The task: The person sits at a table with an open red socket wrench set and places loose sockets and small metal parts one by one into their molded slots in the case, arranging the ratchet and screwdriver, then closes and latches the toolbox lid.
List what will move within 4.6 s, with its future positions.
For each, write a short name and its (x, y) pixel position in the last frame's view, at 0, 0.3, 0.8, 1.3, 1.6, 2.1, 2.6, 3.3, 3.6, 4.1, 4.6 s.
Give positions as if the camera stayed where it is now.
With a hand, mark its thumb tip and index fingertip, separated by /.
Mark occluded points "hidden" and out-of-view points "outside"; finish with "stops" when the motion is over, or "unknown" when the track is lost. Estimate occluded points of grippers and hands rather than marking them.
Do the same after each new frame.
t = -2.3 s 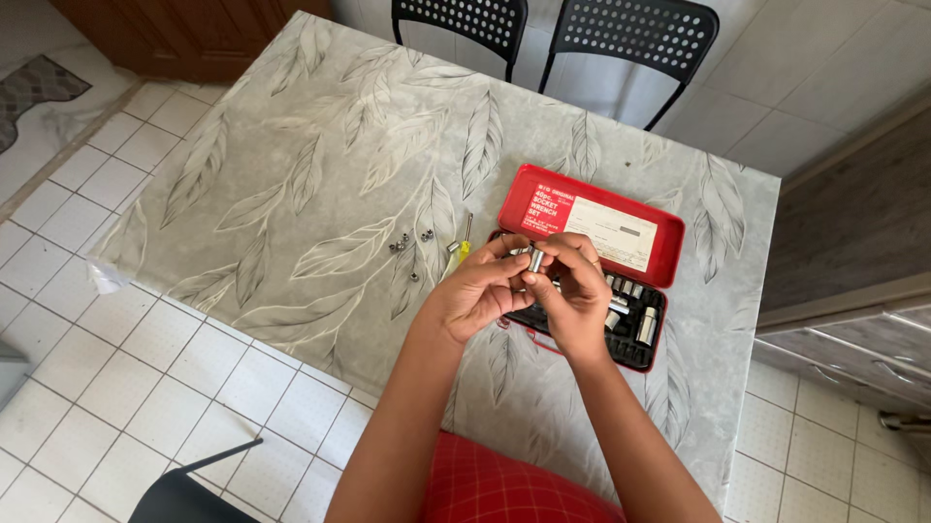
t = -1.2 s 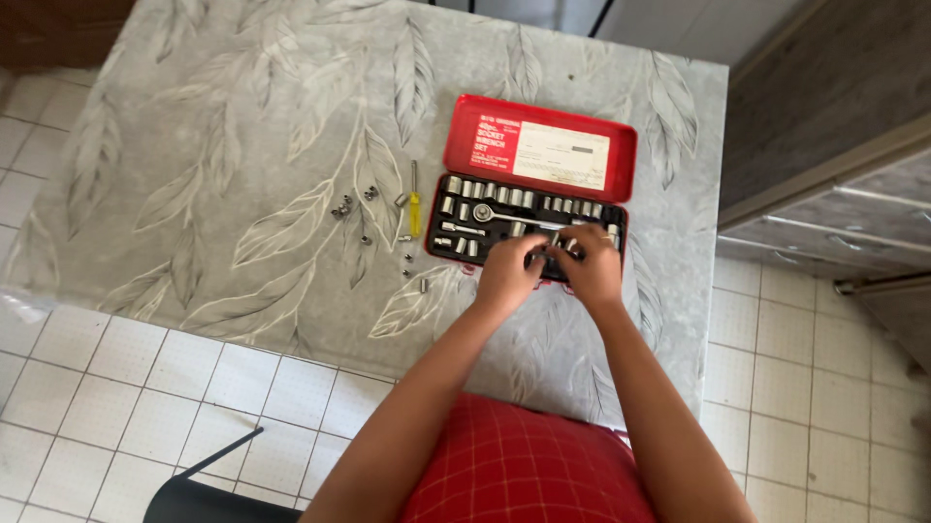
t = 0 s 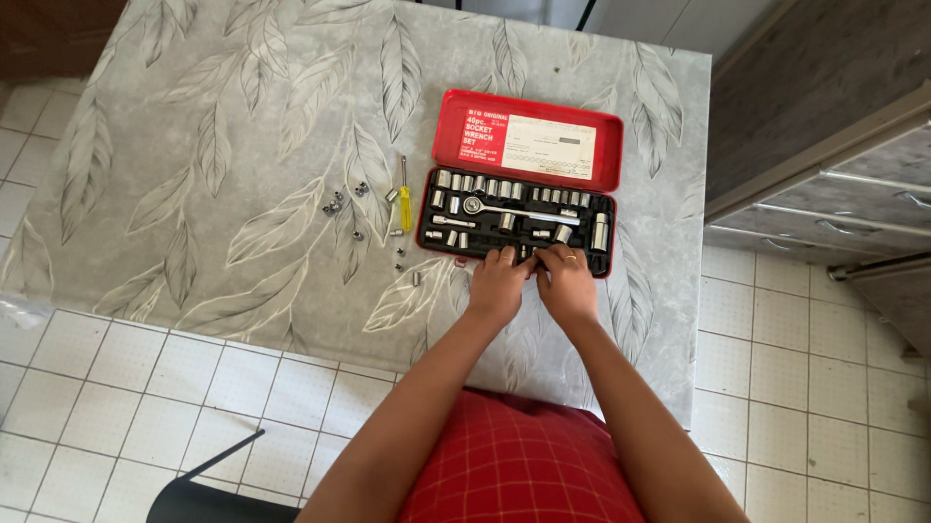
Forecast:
chrome socket: (416, 278) (416, 278) (430, 275) (444, 271) (458, 241) (500, 228) (546, 219) (547, 257) hidden hidden hidden
left hand: (517, 278)/(533, 261) (514, 283)/(535, 259) (426, 283)/(412, 282) (440, 270)/(448, 271) (448, 247)/(462, 249) (487, 229)/(497, 233) (536, 223)/(542, 229) (526, 270)/(537, 253) (525, 275)/(545, 257) stops
right hand: (543, 273)/(538, 253) (545, 275)/(539, 251) (478, 276)/(469, 254) (445, 276)/(440, 249) (459, 262)/(457, 228) (502, 247)/(494, 215) (543, 235)/(539, 207) (551, 265)/(550, 247) (550, 266)/(548, 247) (550, 268)/(551, 253) (556, 255)/(545, 255)

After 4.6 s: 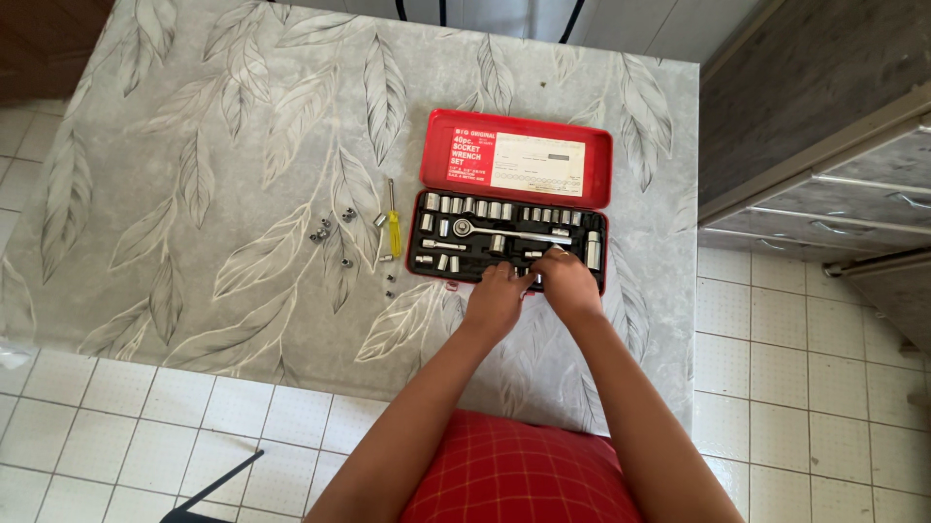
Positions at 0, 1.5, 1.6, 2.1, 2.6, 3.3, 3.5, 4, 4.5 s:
left hand: (515, 292)/(532, 277) (518, 297)/(530, 287) (525, 295)/(527, 290) (564, 254)/(573, 237) (571, 247)/(585, 231) (575, 258)/(584, 230) (572, 257)/(580, 234) (571, 254)/(582, 231) (571, 257)/(587, 228)
right hand: (545, 272)/(533, 271) (537, 276)/(537, 273) (538, 274)/(538, 273) (600, 221)/(603, 213) (593, 224)/(593, 216) (592, 226)/(596, 218) (591, 224)/(598, 216) (593, 222)/(598, 211) (610, 233)/(606, 218)

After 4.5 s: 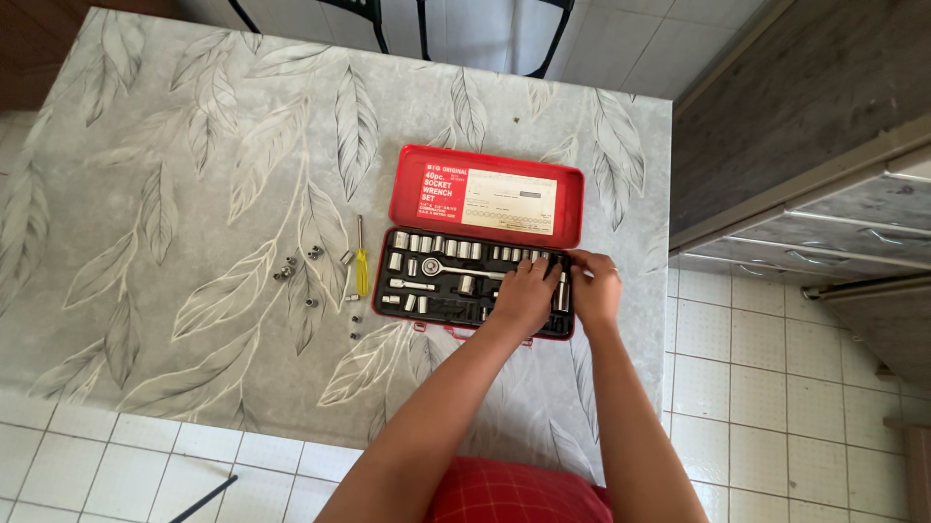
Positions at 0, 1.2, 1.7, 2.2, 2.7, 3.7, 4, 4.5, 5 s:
chrome socket: (311, 302) hidden hidden (356, 257) (383, 257) (490, 269) (511, 302) hidden hidden
left hand: (539, 295)/(556, 265) (298, 306)/(287, 283) (306, 287)/(297, 279) (325, 261)/(345, 261) (359, 269)/(371, 242) (483, 269)/(477, 266) (491, 306)/(492, 297) (484, 331)/(505, 317) (484, 333)/(505, 319)
right hand: (579, 269)/(575, 254) (388, 319)/(369, 306) (363, 321)/(348, 304) (376, 275)/(365, 249) (383, 286)/(375, 250) (496, 294)/(496, 267) (513, 312)/(517, 297) (512, 322)/(506, 306) (513, 319)/(510, 308)

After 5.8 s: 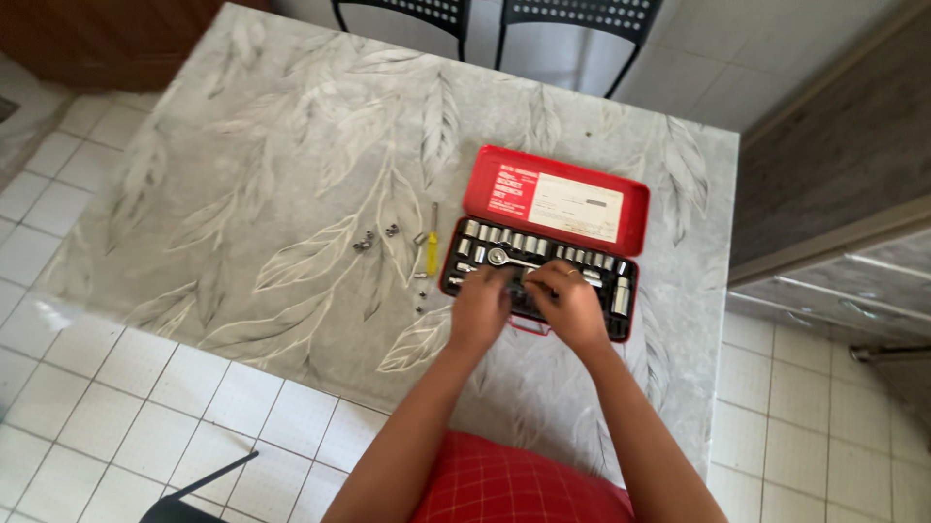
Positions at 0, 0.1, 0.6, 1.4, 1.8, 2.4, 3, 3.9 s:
small chrome socket: (419, 309) (419, 309) (407, 306) (481, 264) (502, 259) (563, 273) (578, 313) hidden
left hand: (502, 294)/(511, 271) (473, 288)/(476, 265) (416, 313)/(403, 306) (473, 263)/(480, 265) (489, 263)/(496, 265) (556, 282)/(562, 284) (552, 328)/(566, 311) (548, 340)/(572, 315)
right hand: (529, 286)/(529, 280) (509, 288)/(510, 282) (457, 298)/(456, 291) (481, 284)/(476, 255) (499, 284)/(494, 255) (570, 296)/(572, 269) (579, 326)/(581, 308) (575, 323)/(576, 312)

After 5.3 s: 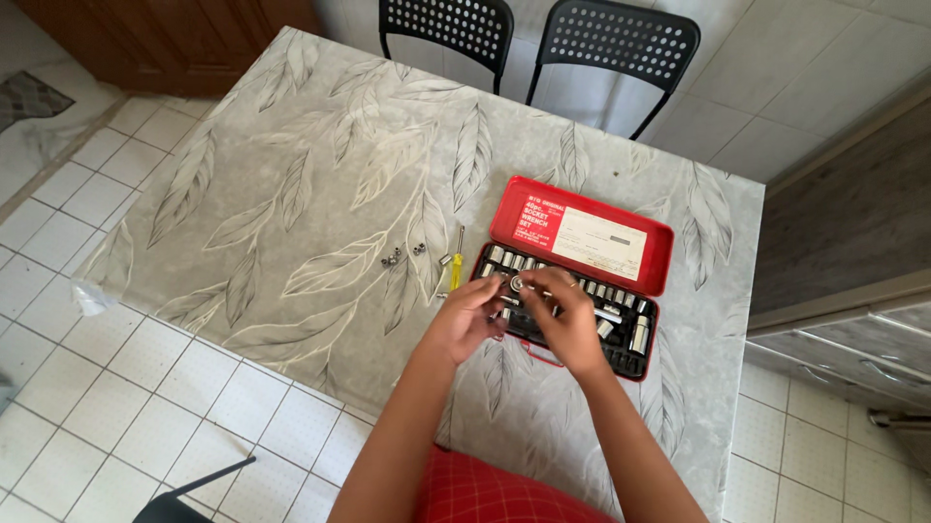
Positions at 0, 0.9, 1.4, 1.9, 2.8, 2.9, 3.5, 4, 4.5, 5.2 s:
small chrome socket: (508, 288) (569, 267) (605, 280) (621, 306) hidden hidden hidden hidden hidden hidden
short chrome socket: (441, 295) (441, 295) (441, 295) (441, 295) (441, 295) (441, 295) (441, 295) (449, 293) (497, 281) (553, 266)
left hand: (493, 280)/(502, 283) (554, 260)/(564, 267) (589, 271)/(605, 281) (606, 313)/(608, 321) (575, 364)/(605, 344) (573, 363)/(604, 343) (564, 327)/(570, 310) (444, 299)/(448, 285) (486, 268)/(490, 261) (536, 274)/(532, 264)
right hand: (525, 295)/(523, 277) (567, 285)/(571, 258) (599, 295)/(612, 267) (623, 321)/(635, 302) (607, 354)/(612, 334) (608, 355)/(612, 337) (591, 341)/(598, 315) (512, 315)/(515, 290) (498, 299)/(502, 275) (557, 279)/(545, 258)

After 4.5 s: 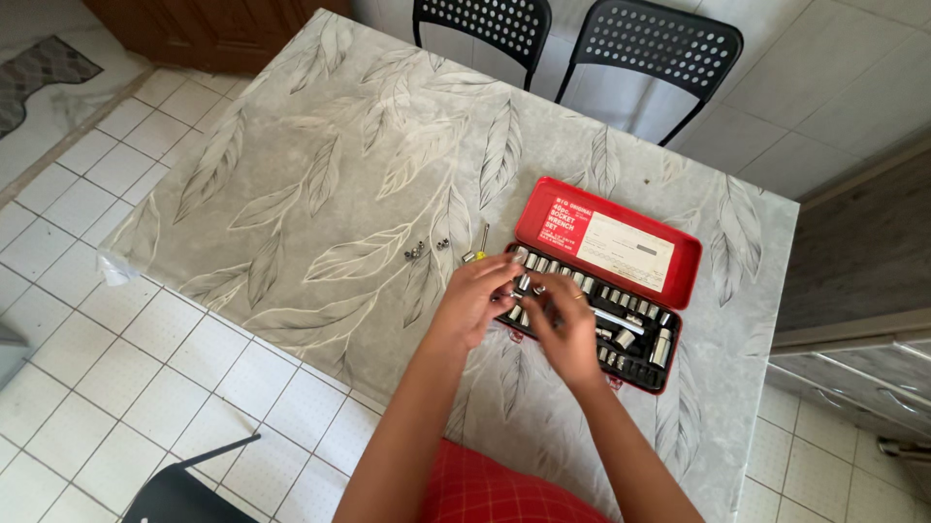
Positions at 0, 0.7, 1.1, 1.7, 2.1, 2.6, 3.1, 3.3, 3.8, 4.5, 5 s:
short chrome socket: (521, 282) (590, 274) (580, 277) (619, 279) hidden hidden hidden hidden hidden hidden hidden
left hand: (513, 268)/(517, 261) (573, 281)/(568, 270) (570, 263)/(565, 258) (604, 271)/(606, 272) (623, 337)/(620, 336) (612, 370)/(631, 367) (600, 369)/(630, 361) (603, 368)/(633, 361) (595, 367)/(615, 350) (466, 267)/(474, 241) (488, 262)/(484, 254)
right hand: (525, 301)/(531, 277) (595, 287)/(584, 265) (582, 292)/(589, 273) (608, 292)/(625, 265) (648, 335)/(660, 318) (633, 368)/(638, 351) (636, 366)/(639, 354) (641, 362)/(640, 355) (632, 345)/(635, 341) (527, 316)/(526, 300) (532, 306)/(531, 293)

